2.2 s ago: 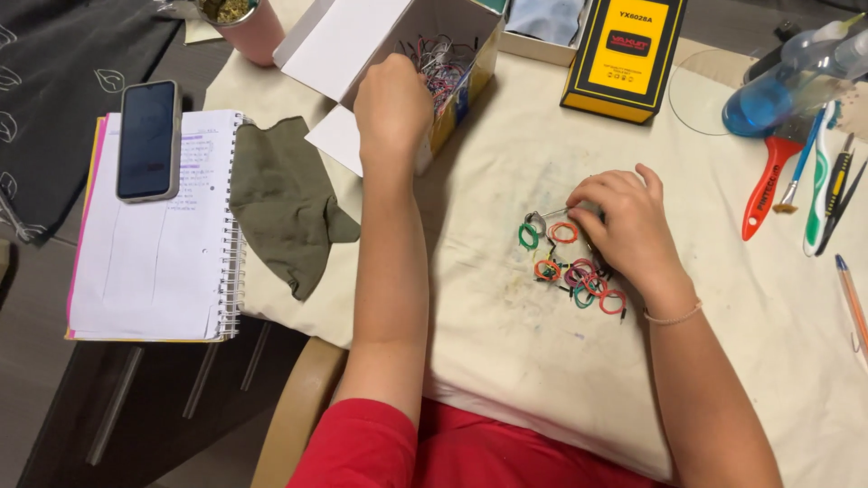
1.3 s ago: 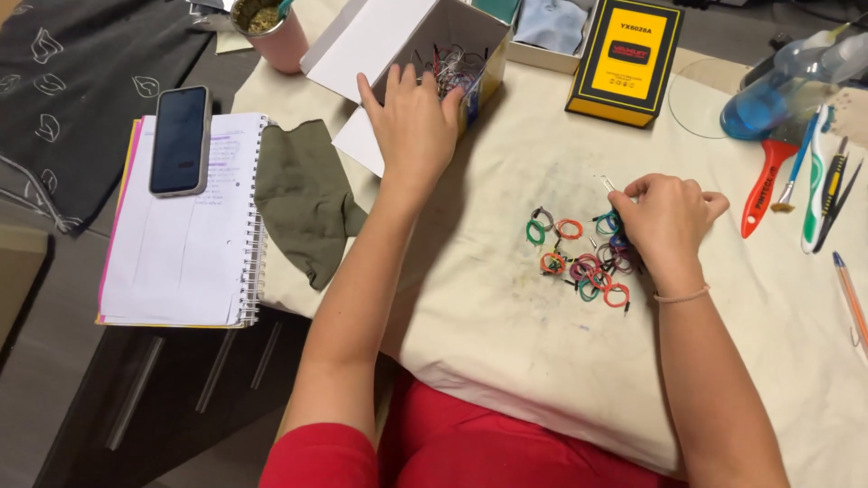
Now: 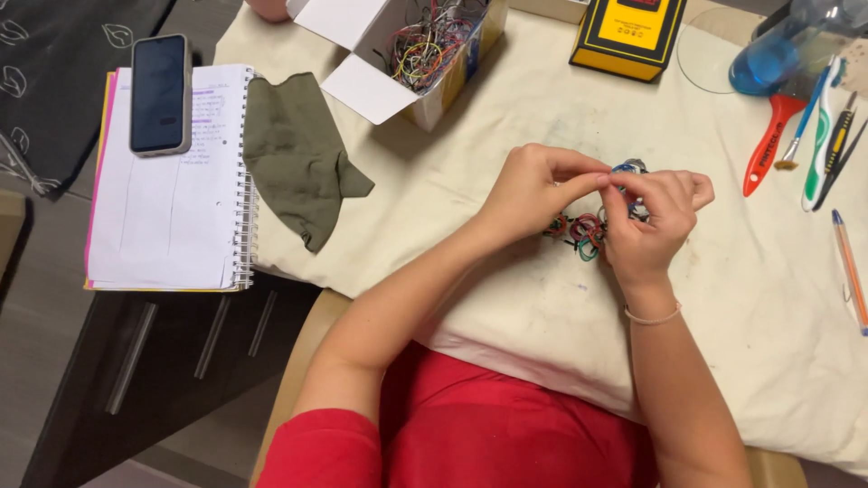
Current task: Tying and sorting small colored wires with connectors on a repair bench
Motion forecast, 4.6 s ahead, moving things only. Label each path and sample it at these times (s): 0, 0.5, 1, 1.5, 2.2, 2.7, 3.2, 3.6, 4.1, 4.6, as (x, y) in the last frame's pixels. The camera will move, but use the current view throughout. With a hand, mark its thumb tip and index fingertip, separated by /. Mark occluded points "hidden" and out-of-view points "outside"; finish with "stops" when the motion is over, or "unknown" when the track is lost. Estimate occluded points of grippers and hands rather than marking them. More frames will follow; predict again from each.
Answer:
teal-green jumper wire: (614, 176) (614, 176) (610, 173) (626, 160) (636, 160) (628, 169) (634, 172) (630, 144) (636, 171) (630, 198)
left hand: (605, 180)/(611, 173) (433, 32)/outside (608, 185)/(611, 171) (616, 163)/(618, 148) (623, 165)/(632, 163) (614, 161)/(621, 160) (624, 165)/(630, 161) (555, 104)/(560, 105) (622, 171)/(623, 165) (614, 199)/(621, 189)
right hand: (605, 175)/(608, 182) (656, 178)/(668, 161) (628, 171)/(633, 159) (628, 168)/(634, 163) (639, 163)/(644, 156) (622, 181)/(640, 157) (632, 173)/(644, 172) (693, 163)/(675, 167) (629, 179)/(647, 156) (646, 173)/(661, 166)

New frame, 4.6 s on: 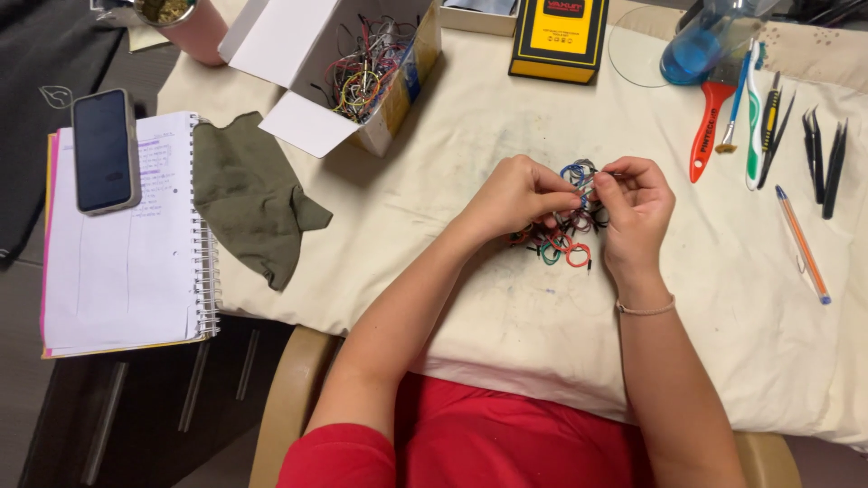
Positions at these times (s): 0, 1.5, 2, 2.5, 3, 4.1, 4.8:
left hand: (569, 202)/(574, 191) (446, 78)/(402, 37) (503, 191)/(503, 182) (570, 186)/(572, 172) (570, 184)/(573, 154) (565, 179)/(575, 164) (499, 118)/(507, 121)
right hand: (596, 173)/(609, 164) (580, 186)/(584, 155) (582, 184)/(584, 165) (590, 178)/(603, 169) (597, 178)/(599, 167) (582, 181)/(584, 184) (657, 163)/(659, 163)

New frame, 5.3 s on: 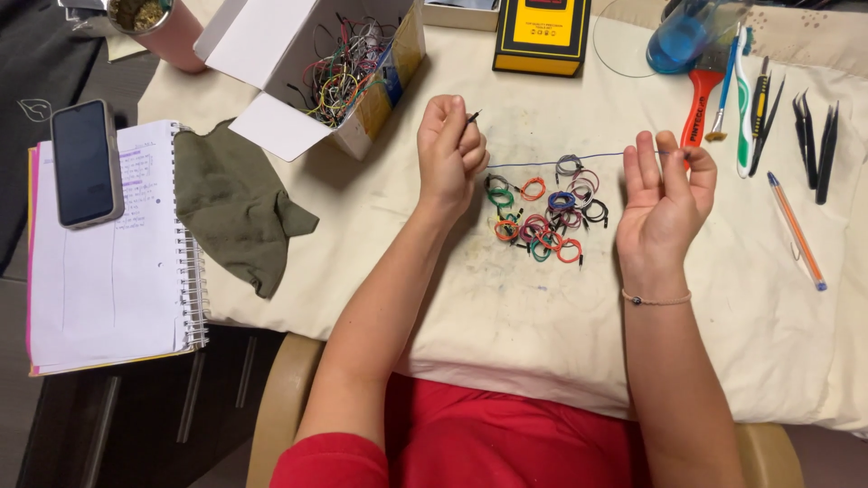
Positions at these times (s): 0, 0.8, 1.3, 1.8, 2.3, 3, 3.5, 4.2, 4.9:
blue jumper wire: (556, 161) (542, 175) (390, 79) hidden hidden hidden hidden hidden hidden
left hand: (460, 102)/(459, 121) (543, 159)/(545, 149) (427, 94)/(431, 84) (375, 66)/(322, 64) (542, 153)/(540, 123) (550, 165)/(560, 160) (555, 170)/(557, 142) (538, 150)/(545, 147) (516, 144)/(508, 147)
right hand: (672, 155)/(680, 157) (561, 202)/(578, 171) (602, 196)/(580, 168) (581, 197)/(555, 185) (581, 169)/(597, 153) (562, 182)/(571, 168) (571, 175)/(578, 163) (585, 170)/(586, 158) (642, 165)/(637, 146)

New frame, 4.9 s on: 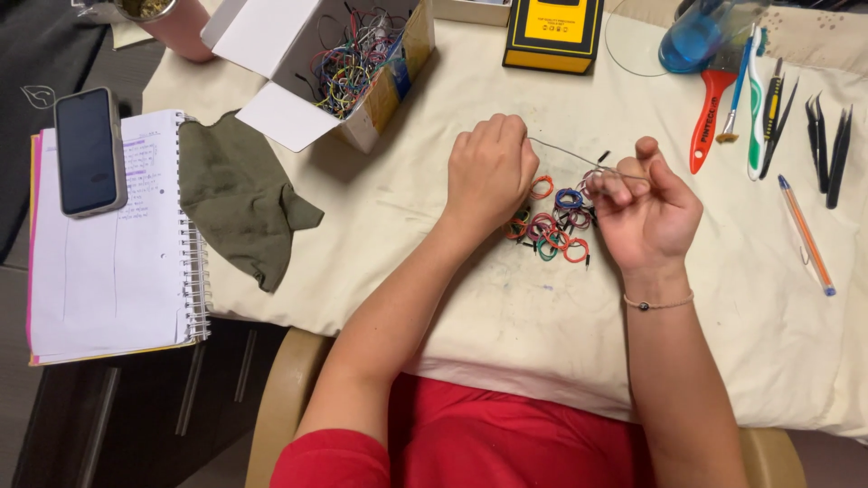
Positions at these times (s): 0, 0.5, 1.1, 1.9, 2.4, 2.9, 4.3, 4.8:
gray jumper wire: (570, 153) (531, 141) (507, 155) (406, 49) hidden hidden hidden hidden
orange jumper wire: (541, 187) (541, 187) (541, 187) (541, 187) (541, 187) (541, 203) (570, 172) (566, 167)
left hand: (525, 140)/(517, 143) (474, 102)/(486, 109) (472, 92)/(475, 95) (419, 47)/(424, 44) (362, 26)/(369, 9) (404, 6)/(412, 5) (555, 165)/(564, 163) (554, 166)/(566, 156)
right hand: (652, 164)/(648, 145) (607, 171)/(605, 167) (574, 187)/(568, 181) (591, 171)/(593, 166) (563, 187)/(557, 180) (553, 195)/(552, 188) (581, 171)/(576, 158) (572, 181)/(578, 173)

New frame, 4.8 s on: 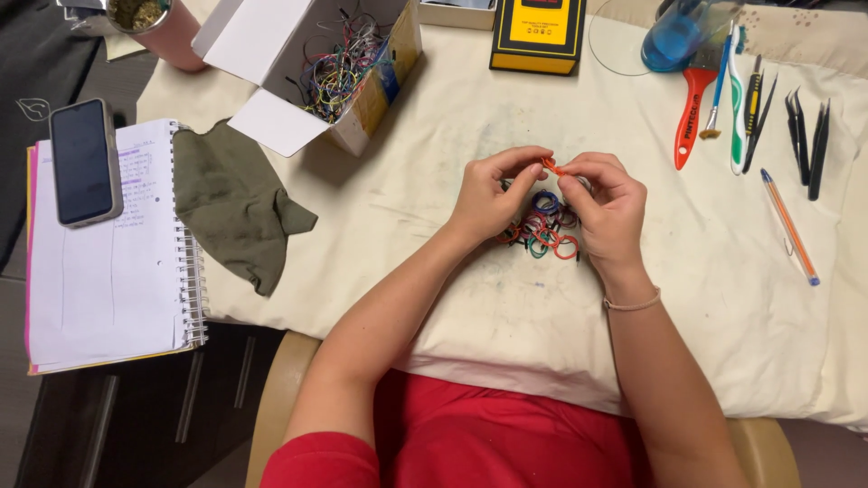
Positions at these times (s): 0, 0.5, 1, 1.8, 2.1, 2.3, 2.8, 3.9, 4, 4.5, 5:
orange jumper wire: (551, 165) (556, 173) (561, 178) (556, 174) (569, 185) (567, 185) (558, 180) (556, 178) (552, 177) (548, 170) (559, 174)
left hand: (539, 165)/(550, 155) (545, 174)/(548, 168) (551, 178)/(556, 174) (548, 177)/(552, 173) (554, 181)/(561, 176) (556, 183)/(563, 177) (549, 178)/(554, 170) (537, 175)/(544, 169) (535, 172)/(542, 167) (536, 168)/(539, 163) (543, 170)/(551, 174)
right hand: (557, 179)/(563, 172) (570, 170)/(573, 169) (571, 172)/(564, 167) (568, 173)/(574, 171) (585, 173)/(586, 162) (579, 173)/(583, 166) (572, 174)/(558, 183) (559, 181)/(569, 151) (551, 185)/(571, 157) (572, 172)/(577, 176) (594, 175)/(608, 159)

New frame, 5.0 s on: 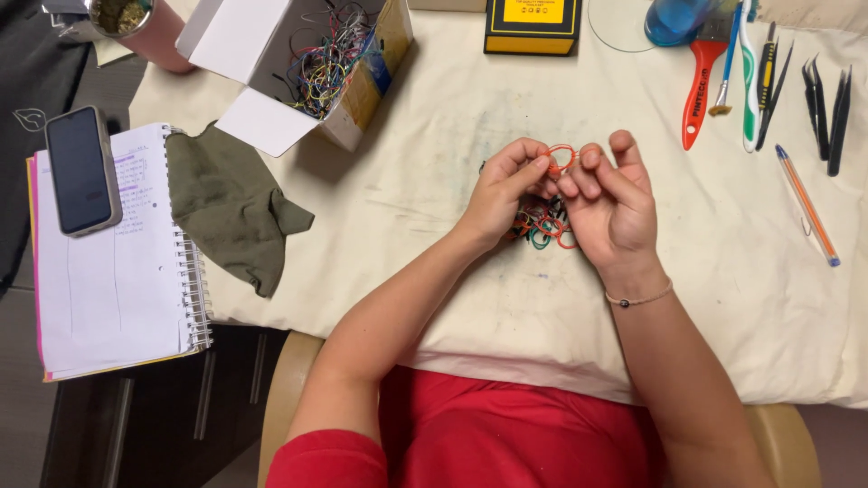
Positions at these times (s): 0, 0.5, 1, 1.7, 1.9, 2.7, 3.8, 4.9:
orange jumper wire: (560, 160) (555, 172) (519, 144) (562, 137) (565, 145) (565, 159) (482, 124) hidden
left hand: (543, 156)/(552, 159) (544, 181)/(553, 164) (507, 135)/(512, 132) (448, 105)/(452, 120) (449, 124)/(443, 131) (434, 95)/(436, 143) (491, 122)/(506, 120) (344, 22)/(327, 22)
right hand: (597, 159)/(611, 142) (569, 168)/(580, 161) (576, 181)/(595, 165) (693, 147)/(722, 142) (692, 149)/(723, 143) (700, 149)/(735, 137) (528, 217)/(540, 198) (528, 201)/(505, 197)

